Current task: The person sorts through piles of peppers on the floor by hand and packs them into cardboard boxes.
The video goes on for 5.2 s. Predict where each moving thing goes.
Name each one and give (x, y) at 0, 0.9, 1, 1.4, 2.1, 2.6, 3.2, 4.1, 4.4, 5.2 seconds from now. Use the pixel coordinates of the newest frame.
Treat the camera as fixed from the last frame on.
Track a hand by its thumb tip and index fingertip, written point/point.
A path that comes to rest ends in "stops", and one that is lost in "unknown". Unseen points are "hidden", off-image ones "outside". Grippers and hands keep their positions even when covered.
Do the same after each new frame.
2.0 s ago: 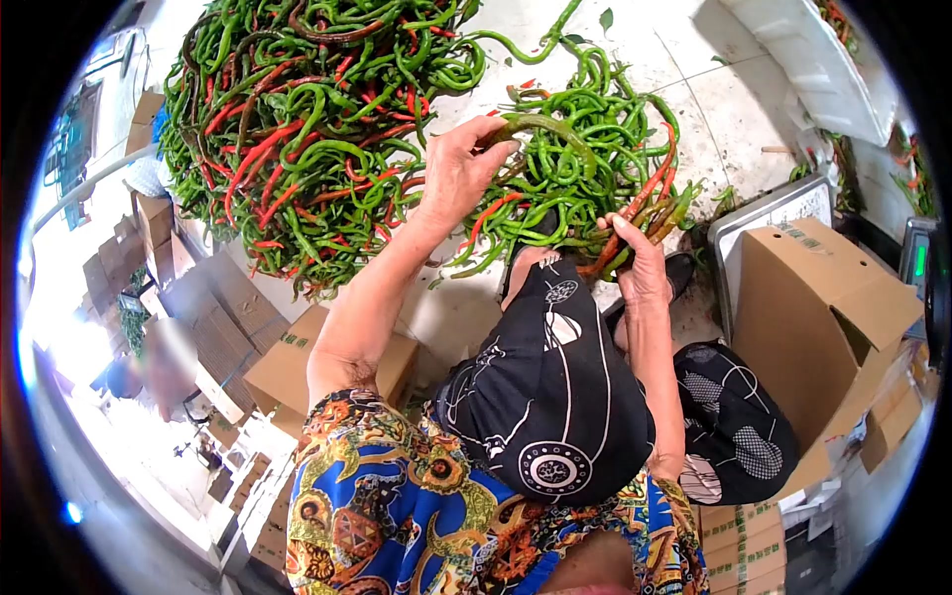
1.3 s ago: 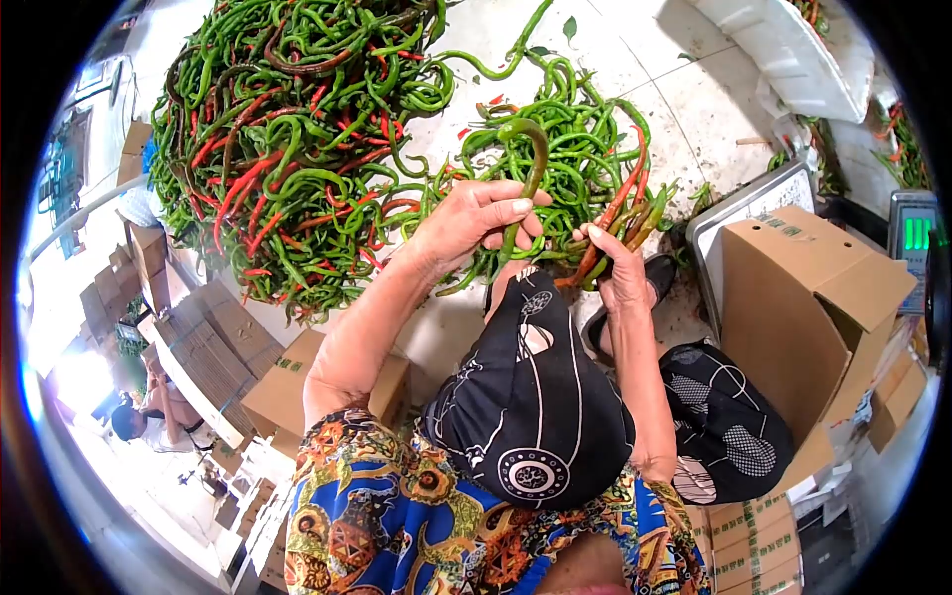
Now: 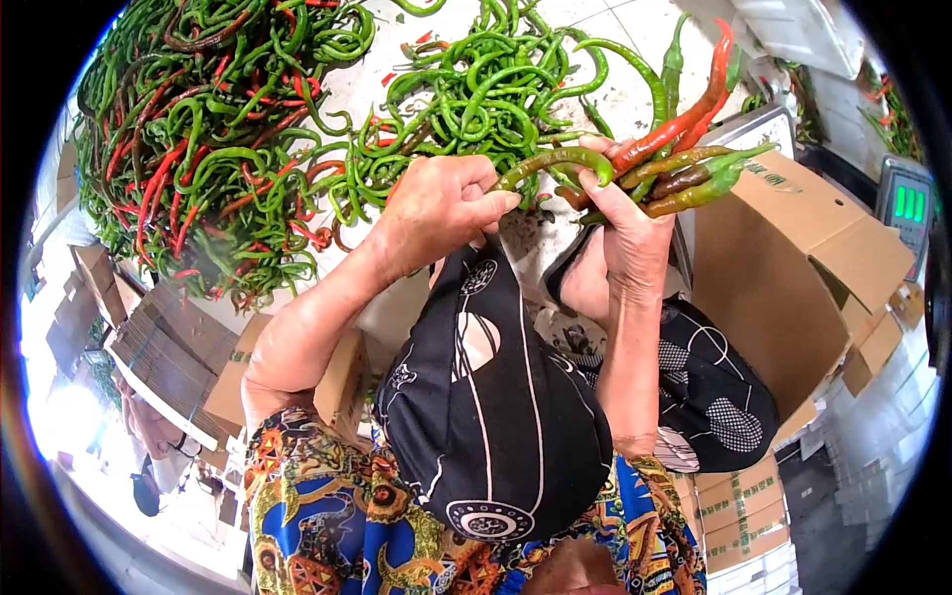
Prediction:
bunch of red and brownish peppers: (663, 161) (624, 152) (635, 157) (681, 167) (588, 139) (250, 289) hidden outside outside (260, 469)
curved olive-green pepper: (553, 156) (605, 106) (619, 109) hidden hidden hidden hidden hidden hidden hidden
long red-brown pepper: hidden hidden hidden hidden hidden (523, 272) (631, 258) (619, 537) hidden hidden
left hand: (511, 198)/(486, 211) (606, 210)/(587, 150) (597, 206)/(585, 164) (658, 282)/(662, 157) (608, 136)/(645, 39) (205, 202)/outside unknown
right hand: (595, 176)/(608, 140) (611, 171)/(577, 127) (634, 182)/(599, 127) (710, 175)/(673, 123) outside/(821, 538) (655, 300)/(636, 275) (718, 410)/(683, 380) (650, 470)/(661, 467) (644, 456)/(686, 468) (553, 269)/(544, 247)

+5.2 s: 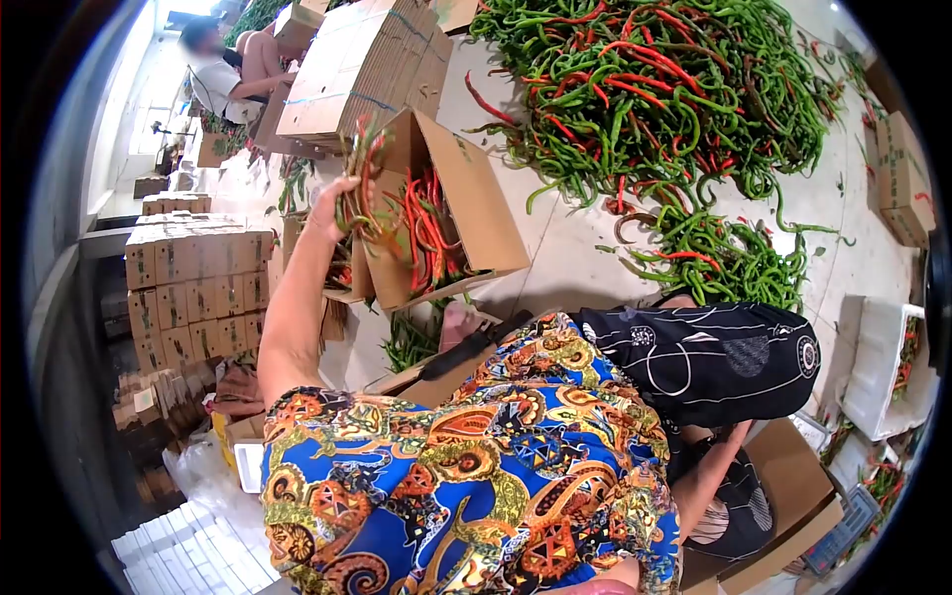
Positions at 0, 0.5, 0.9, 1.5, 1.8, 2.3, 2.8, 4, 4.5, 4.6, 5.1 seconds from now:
bunch of red and brownish peppers: (361, 190) (453, 206) (453, 206) hidden hidden hidden hidden hidden hidden hidden hidden
small bunch of red and dark peppers: hidden hidden (704, 261) (756, 354) (759, 355) (776, 360) (768, 359) (759, 364) (779, 365) (781, 364) (781, 352)
left hand: (354, 177)/(370, 173) (619, 222)/(626, 214) (693, 262)/(692, 258) (755, 268)/(765, 254) (729, 269)/(722, 265) (760, 256)/(762, 245) (762, 258)/(758, 260) (746, 349)/(761, 345) (716, 282)/(729, 279) (741, 290)/(751, 281) (680, 215)/(689, 209)
right hand: (747, 374)/(744, 363) (745, 384)/(740, 374) (742, 360)/(733, 352) (766, 348)/(752, 337) (759, 343)/(754, 332) (794, 359)/(793, 336) (787, 355)/(781, 336) (771, 348)/(763, 341) (791, 356)/(784, 341) (795, 355)/(785, 337) (784, 343)/(780, 336)

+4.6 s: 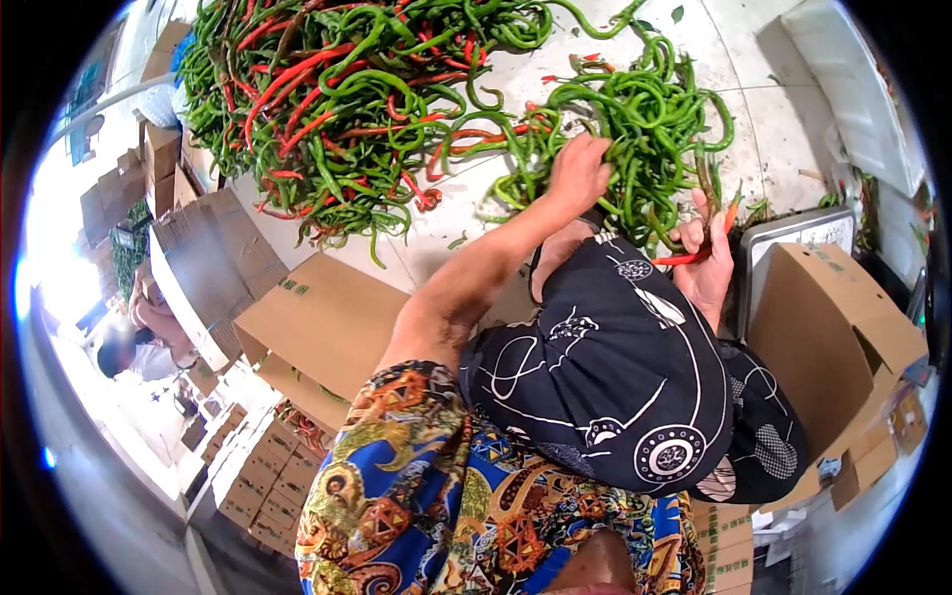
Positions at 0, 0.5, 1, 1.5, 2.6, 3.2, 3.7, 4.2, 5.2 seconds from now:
small bunch of red and dark peppers: (708, 235) (695, 228) (697, 233) (693, 227) (716, 233) (704, 235) (695, 236) (673, 231) (683, 223)
orange-red pepper: (479, 137) (498, 139) (515, 119) (660, 140) (719, 134) hidden hidden hidden hidden
left hand: (605, 166)/(608, 147) (481, 149)/(484, 134) (507, 153)/(507, 142) (607, 169)/(607, 139) (670, 162)/(671, 142) unknown
right hand: (721, 212)/(695, 192) (692, 215)/(683, 204) (685, 213)/(679, 206) (676, 211)/(681, 200) (716, 218)/(710, 201) unknown

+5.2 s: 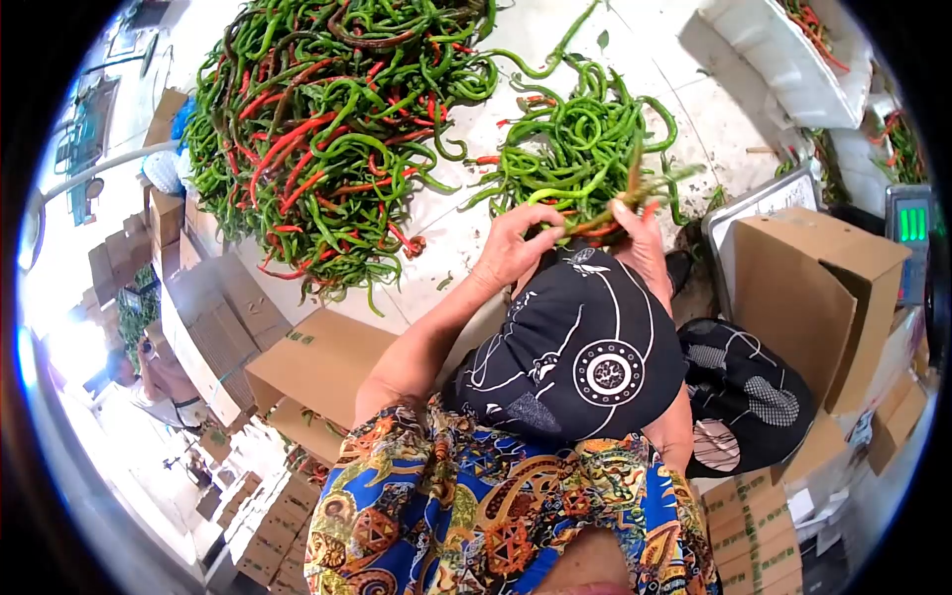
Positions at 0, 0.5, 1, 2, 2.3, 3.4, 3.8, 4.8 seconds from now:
small bunch of red and dark peppers: (619, 211) (646, 190) (500, 143) (245, 407) (272, 431) (373, 467) (373, 467) hidden
left hand: (559, 230)/(558, 223) (525, 200)/(517, 166) (512, 93)/(523, 93) (216, 370)/(220, 346) (243, 411)/(244, 399) (351, 343)/(354, 329) (332, 323)/(335, 296) (607, 170)/(620, 145)
right hand: (626, 205)/(628, 190) (650, 178)/(655, 167) (611, 190)/(603, 163) (542, 269)/(532, 267) (541, 266)/(531, 264) (600, 230)/(599, 230) (602, 246)/(598, 240) (613, 200)/(621, 188)

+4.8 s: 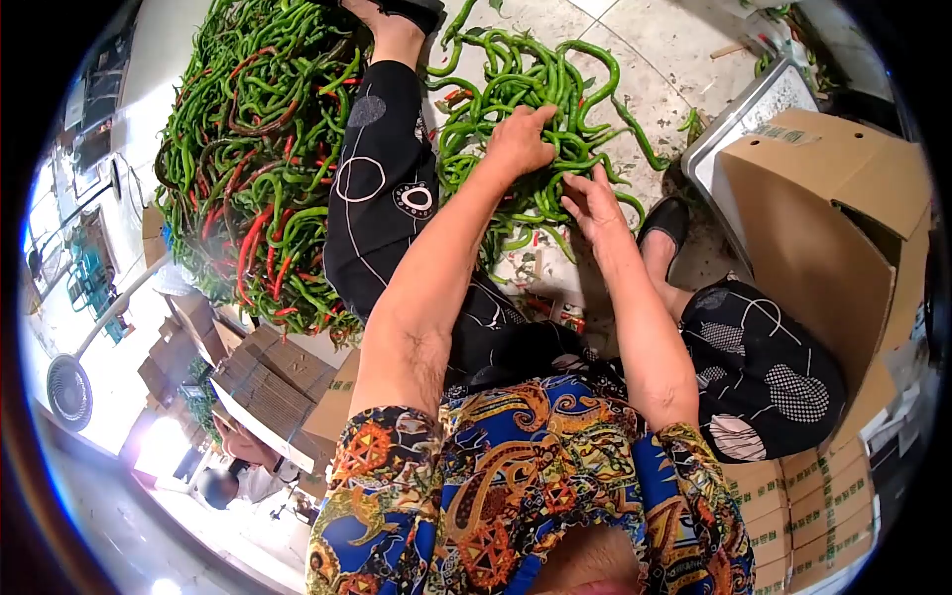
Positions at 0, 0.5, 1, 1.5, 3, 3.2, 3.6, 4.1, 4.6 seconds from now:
bunch of curly green peppers: (538, 156) (537, 199) (547, 185) (550, 170) (475, 362) (473, 387) (489, 383) (514, 356) (491, 347)
left hand: (549, 146)/(556, 110) (509, 190)/(522, 155) (516, 190)/(503, 148) (534, 186)/(519, 153) (417, 371)/(459, 298) (414, 386)/(472, 312) (428, 370)/(494, 325) (466, 347)/(520, 291) (455, 326)/(490, 280)
right hand: (567, 176)/(577, 156) (571, 194)/(581, 168) (563, 198)/(590, 178) (575, 187)/(568, 175) (642, 368)/(588, 319) (656, 393)/(641, 301) (537, 457)/(515, 331) (554, 378)/(539, 308) (694, 379)/(646, 281)

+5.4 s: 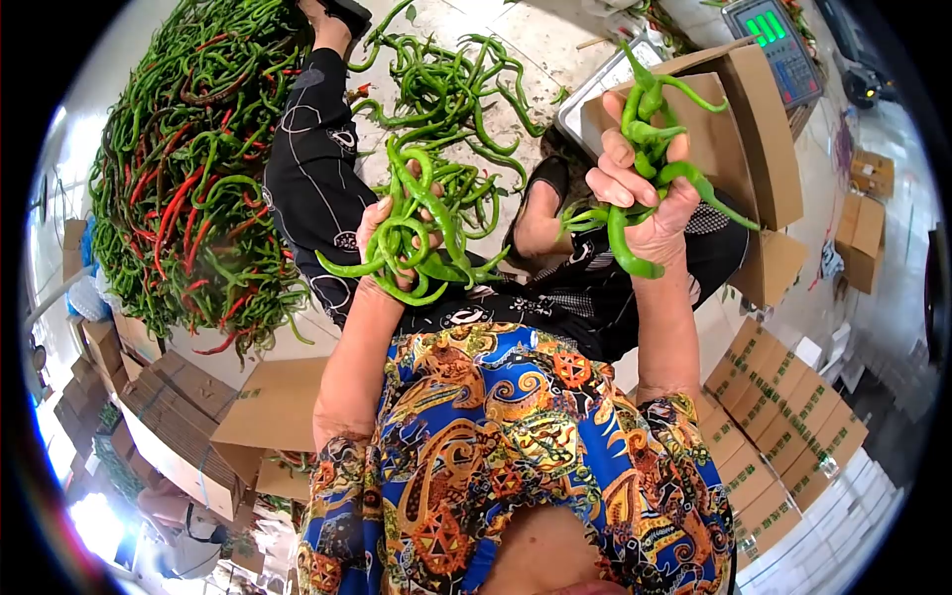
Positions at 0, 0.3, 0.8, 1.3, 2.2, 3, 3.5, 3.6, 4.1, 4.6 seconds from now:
bunch of curly green peppers: (416, 231) (441, 235) (480, 246) (466, 247) (403, 226) (468, 206) (472, 201) (472, 200) (431, 209) (410, 198)
small handful of green peppers: (649, 156) (624, 162) (565, 161) (535, 159) (575, 156) hidden hidden hidden (548, 164) (709, 171)
left hand: (386, 200)/(423, 160) (431, 202)/(460, 171) (498, 210)/(500, 164) (480, 218)/(489, 162) (414, 183)/(397, 152) (458, 167)/(450, 136) (477, 169)/(462, 140) (477, 171)/(463, 141) (409, 181)/(409, 135) (377, 153)/(392, 125)
right hand: (697, 134)/(596, 98) (686, 170)/(584, 102) (577, 186)/(540, 109) (552, 187)/(508, 131) (569, 174)/(549, 142) (522, 190)/(487, 164) (489, 224)/(494, 163) (485, 217)/(491, 156) (552, 152)/(553, 129) (733, 166)/(700, 112)

